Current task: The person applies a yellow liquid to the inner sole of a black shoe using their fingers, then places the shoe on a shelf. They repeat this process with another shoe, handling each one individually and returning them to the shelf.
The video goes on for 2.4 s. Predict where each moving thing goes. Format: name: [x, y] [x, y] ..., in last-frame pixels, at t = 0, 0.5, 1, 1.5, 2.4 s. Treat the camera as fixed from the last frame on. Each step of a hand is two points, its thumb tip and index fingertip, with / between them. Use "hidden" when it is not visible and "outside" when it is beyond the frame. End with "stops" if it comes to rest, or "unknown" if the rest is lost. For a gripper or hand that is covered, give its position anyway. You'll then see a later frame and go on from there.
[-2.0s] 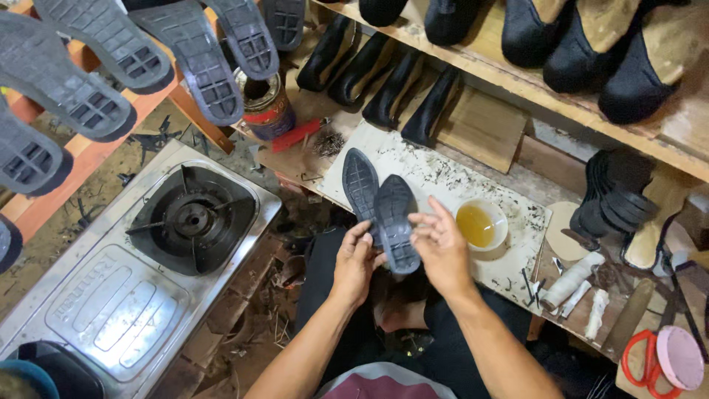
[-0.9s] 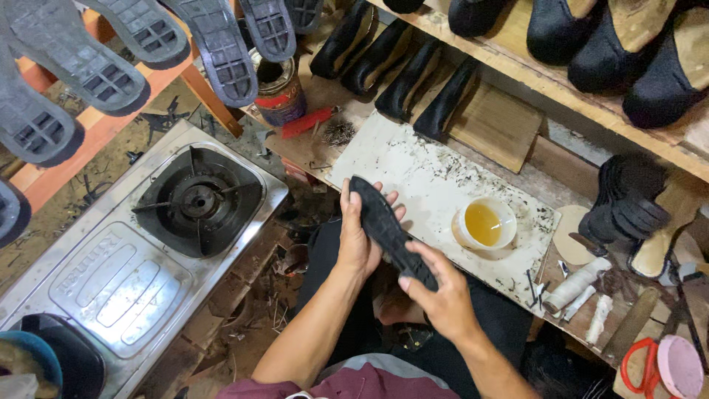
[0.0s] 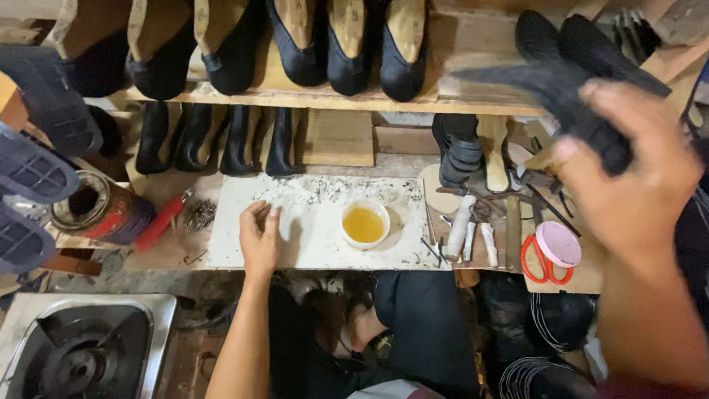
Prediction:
pair of black rubber soles: [563, 98] [572, 60] [578, 54] [601, 59] [583, 60]
left hand: [277, 206]/[265, 197] [283, 221]/[281, 213] stops
right hand: [570, 149]/[595, 111] [567, 84]/[591, 38] [540, 90]/[550, 58] [510, 55]/[498, 32] [484, 66]/[478, 42]

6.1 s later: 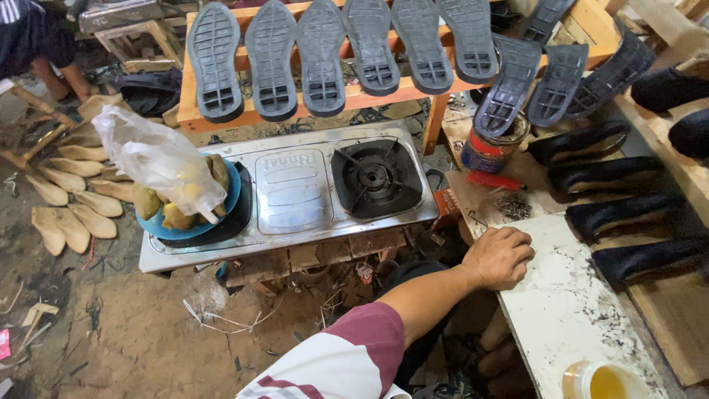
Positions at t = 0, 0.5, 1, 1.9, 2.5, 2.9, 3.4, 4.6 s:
black shoe on a wooden last: outside outside outside outside outside outside [551, 394] [465, 344]
left hand: [526, 267]/[533, 256] [535, 268]/[541, 254] [523, 270]/[533, 258] outside outside outside [527, 358]/[565, 374] [461, 324]/[486, 308]

